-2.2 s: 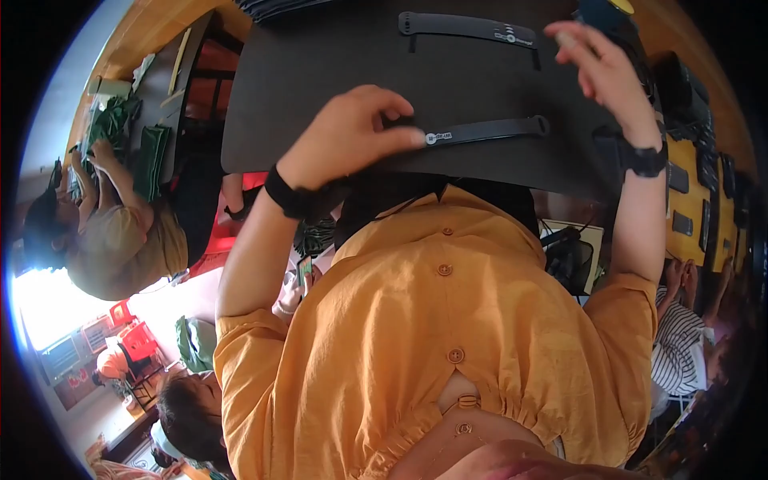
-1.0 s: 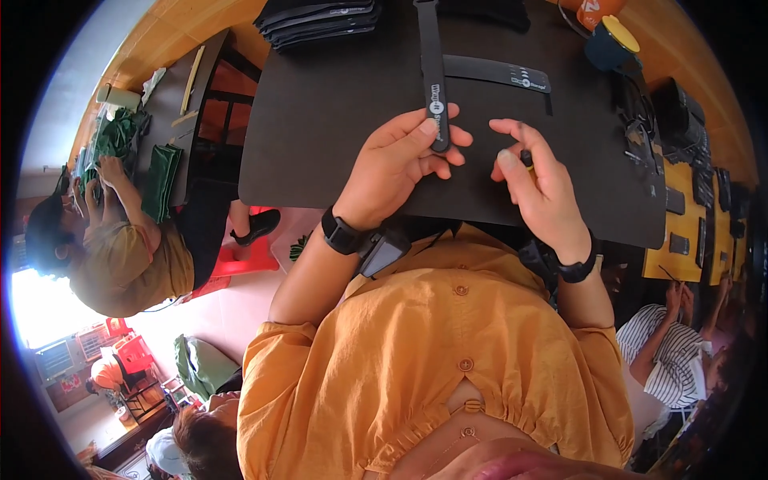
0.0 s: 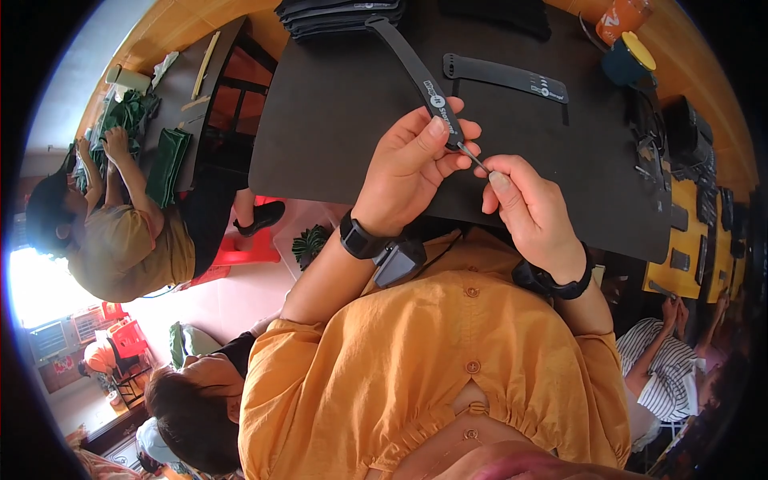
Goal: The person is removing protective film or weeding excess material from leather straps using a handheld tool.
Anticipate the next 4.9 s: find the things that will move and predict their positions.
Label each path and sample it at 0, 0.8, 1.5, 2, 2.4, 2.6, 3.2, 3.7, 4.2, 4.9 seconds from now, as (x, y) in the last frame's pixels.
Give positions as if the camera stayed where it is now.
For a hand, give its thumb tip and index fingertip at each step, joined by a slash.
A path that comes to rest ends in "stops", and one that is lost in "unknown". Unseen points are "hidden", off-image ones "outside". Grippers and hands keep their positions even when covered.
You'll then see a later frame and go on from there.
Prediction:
gray layered strap bundle: (422, 77) (417, 80) (407, 91) (419, 90) (414, 98) (435, 94) (439, 100) (567, 128) (522, 127) (524, 126)
yellow-handled awl: (490, 172) (489, 176) (482, 174) hidden hidden hidden hidden hidden hidden (550, 180)
left hand: (430, 118)/(456, 102) (430, 117)/(454, 103) (436, 126)/(452, 114) (454, 140)/(466, 131) (483, 166)/(455, 166) (494, 191)/(450, 179) (485, 189)/(453, 194) (477, 164)/(469, 162) (493, 195)/(482, 194) (484, 182)/(490, 180)
right hand: (495, 179)/(484, 174) (496, 182)/(483, 180) (487, 182)/(476, 175) (487, 183)/(468, 140) (498, 179)/(479, 137) (497, 197)/(480, 154) (501, 185)/(480, 151) (498, 185)/(492, 145) (505, 174)/(514, 161) (516, 159)/(518, 157)

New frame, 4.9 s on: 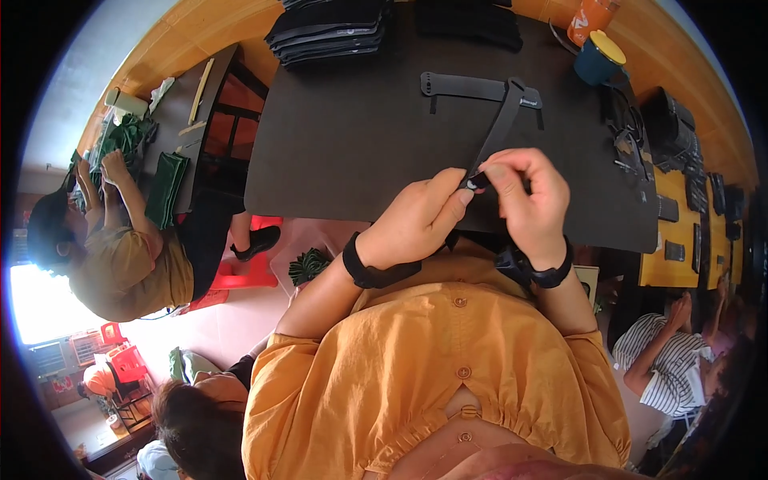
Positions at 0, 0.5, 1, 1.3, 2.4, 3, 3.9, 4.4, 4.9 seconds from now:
gray layered strap bundle: (497, 134) (488, 143) (480, 133) (472, 140) (386, 174) (409, 190) (472, 168) (467, 171) (484, 189)
gray strap with white logo: (478, 181) (482, 186) (489, 168) (487, 158) (382, 124) (420, 136) (526, 139) (667, 165) (607, 148)
yellow-handled awl: (526, 182) (527, 168) (512, 173) (502, 177) (414, 139) (448, 159) (548, 171) (656, 201) (581, 196)
left hand: (463, 191)/(470, 189) (472, 191)/(476, 187) (469, 176)/(470, 177) (466, 176)/(464, 172) (378, 139)/(402, 144) (413, 152)/(431, 152) (450, 177)/(452, 189) (445, 177)/(436, 191) (474, 166)/(471, 157)
right hand: (490, 166)/(493, 164) (500, 161)/(499, 164) (472, 173)/(474, 164) (473, 164)/(471, 159) (379, 137)/(384, 134) (415, 153)/(416, 148) (551, 120)/(544, 135) (684, 169)/(675, 171) (591, 148)/(578, 146)

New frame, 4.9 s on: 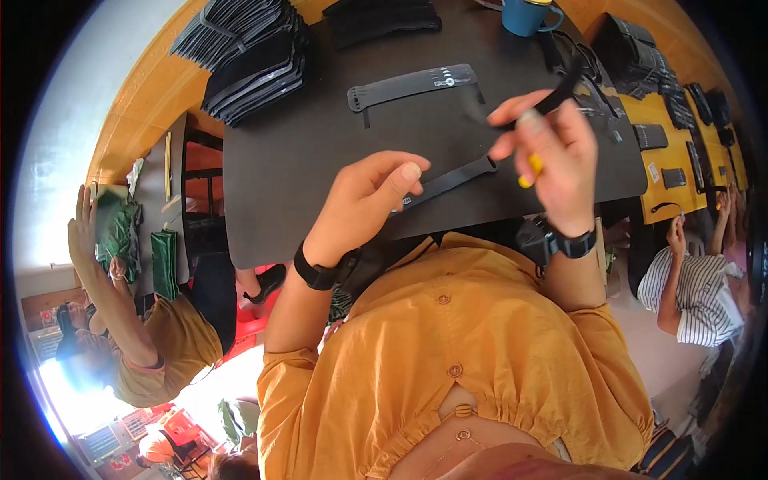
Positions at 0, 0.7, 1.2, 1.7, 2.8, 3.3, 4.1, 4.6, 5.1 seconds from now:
gray strap with white logo: (546, 106) (383, 149) (415, 119) (418, 101) (416, 100) (418, 101) (417, 106) (412, 98) (418, 89)
yellow-handled awl: (532, 168) (492, 171) (525, 106) (515, 85) (513, 85) (516, 86) (509, 86) (479, 64) (453, 148)
left hand: (414, 170)/(414, 160) (353, 126)/(374, 123) (363, 126)/(369, 129) (364, 116)/(360, 123) (361, 117)/(354, 127) (363, 118)/(357, 128) unknown
right hand: (527, 112)/(515, 114) (455, 184)/(437, 161) (493, 114)/(499, 120) (488, 92)/(497, 100) (482, 88)/(494, 98) (485, 90)/(496, 99) (479, 91)/(491, 99) (474, 89)/(483, 92) (467, 187)/(468, 163)

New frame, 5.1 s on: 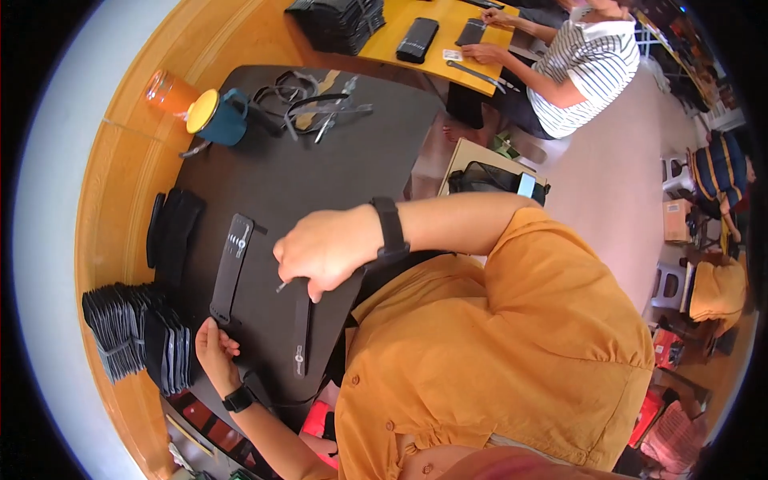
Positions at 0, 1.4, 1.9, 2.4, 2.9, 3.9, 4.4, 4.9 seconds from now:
gray layered strap bundle: (302, 319) (243, 334) (254, 337) (232, 334) (230, 353) (235, 356) stops
yellow-handled awl: (283, 286) hidden (327, 327) (260, 309) (271, 321) (291, 341) stops
left hand: (209, 320)/(215, 319) (271, 350)/(266, 343) (288, 372)/(288, 341) (269, 350)/(260, 326) (260, 354)/(251, 334) stops
right hand: (319, 295)/(304, 278) (276, 365)/(258, 337) (261, 353)/(274, 352) (273, 319)/(266, 311) (316, 443)/(300, 450) (296, 344)/(298, 341) stops

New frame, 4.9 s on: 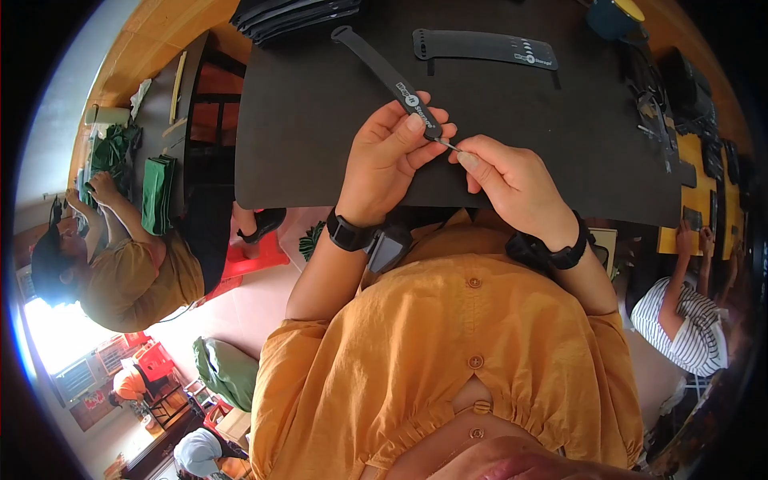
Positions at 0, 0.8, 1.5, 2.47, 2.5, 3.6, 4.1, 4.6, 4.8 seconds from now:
gray layered strap bundle: (394, 80) (375, 93) (383, 89) (440, 85) (441, 86) (441, 75) (430, 109) (434, 133) (448, 134)
yellow-handled awl: (457, 150) (459, 138) (458, 150) hidden hidden (490, 151) (473, 167) (493, 175) (495, 162)
left hand: (410, 115)/(425, 96) (412, 115)/(416, 103) (418, 123)/(424, 109) (459, 147)/(431, 157) (458, 147)/(430, 157) (450, 160)/(429, 168) (447, 179)/(432, 189) (462, 187)/(446, 197) (468, 195)/(452, 204)
right hand: (465, 159)/(459, 159) (462, 142)/(463, 144) (467, 155)/(449, 117) (488, 169)/(459, 132) (488, 168)/(460, 131) (456, 164)/(442, 141) (448, 183)/(435, 151) (462, 162)/(459, 160) (485, 136)/(475, 144)

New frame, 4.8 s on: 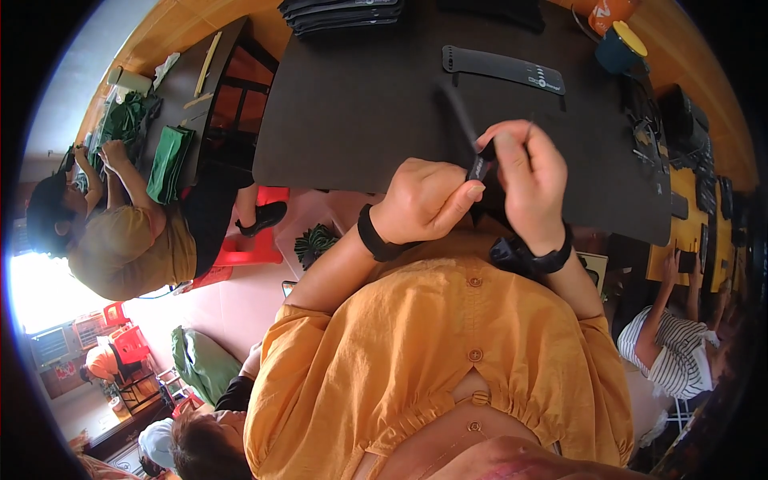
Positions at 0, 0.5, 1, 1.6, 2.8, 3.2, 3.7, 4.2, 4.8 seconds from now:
gray layered strap bundle: (468, 132) (486, 119) (503, 107) (509, 159) (462, 122) (396, 163) stops
gray strap with white logo: (482, 162) (480, 163) (479, 128) (557, 126) (680, 144) (590, 149) (521, 160) (507, 120) (503, 92)
yellow-handled awl: (507, 160) (510, 139) (525, 155) (577, 150) (664, 171) (593, 186) (576, 187) (590, 142) (592, 111)
left hand: (480, 189)/(464, 198) (473, 173)/(483, 155) (472, 146)/(484, 161) (481, 180)/(488, 191) (454, 145)/(457, 156) (390, 110)/(382, 76) (480, 155)/(469, 154) (456, 103)/(446, 109) (450, 77)/(435, 82)
right hand: (499, 137)/(489, 145) (485, 146)/(480, 153) (491, 152)/(483, 126) (589, 101)/(578, 104) (694, 151)/(684, 141) (614, 141)/(598, 140) (573, 175)/(550, 182) (562, 139)/(557, 139) (564, 106)/(569, 116)

